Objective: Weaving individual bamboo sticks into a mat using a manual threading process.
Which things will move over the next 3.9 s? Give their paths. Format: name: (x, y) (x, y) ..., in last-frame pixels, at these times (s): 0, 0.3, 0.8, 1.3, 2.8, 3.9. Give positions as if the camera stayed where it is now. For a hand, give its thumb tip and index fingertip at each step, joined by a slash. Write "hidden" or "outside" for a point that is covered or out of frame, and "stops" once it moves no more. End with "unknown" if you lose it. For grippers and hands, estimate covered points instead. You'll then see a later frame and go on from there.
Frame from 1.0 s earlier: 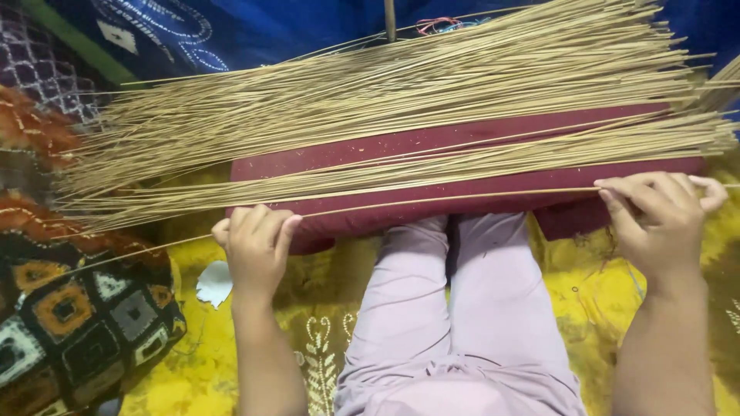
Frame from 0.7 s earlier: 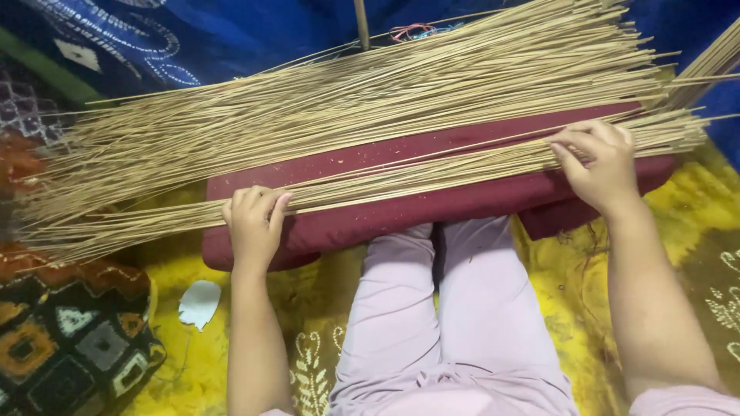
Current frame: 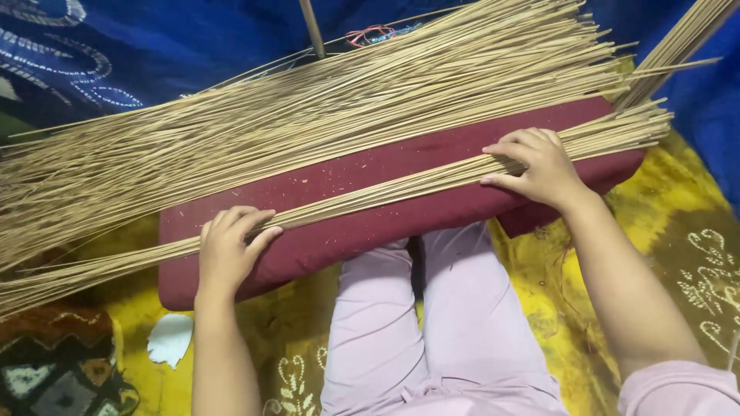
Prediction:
thin bamboo stick: hidden hidden hidden hidden (295, 339) (277, 328)
left hand: (278, 231)/(272, 215) (280, 207)/(272, 194) (324, 143)/(322, 138) (313, 125)/(310, 122) (362, 304)/(363, 296) (324, 312)/(335, 310)
right hand: (484, 180)/(488, 152) (475, 157)/(475, 142) (428, 106)/(425, 101) (444, 93)/(433, 82) (454, 276)/(431, 282) (566, 312)/(543, 267)

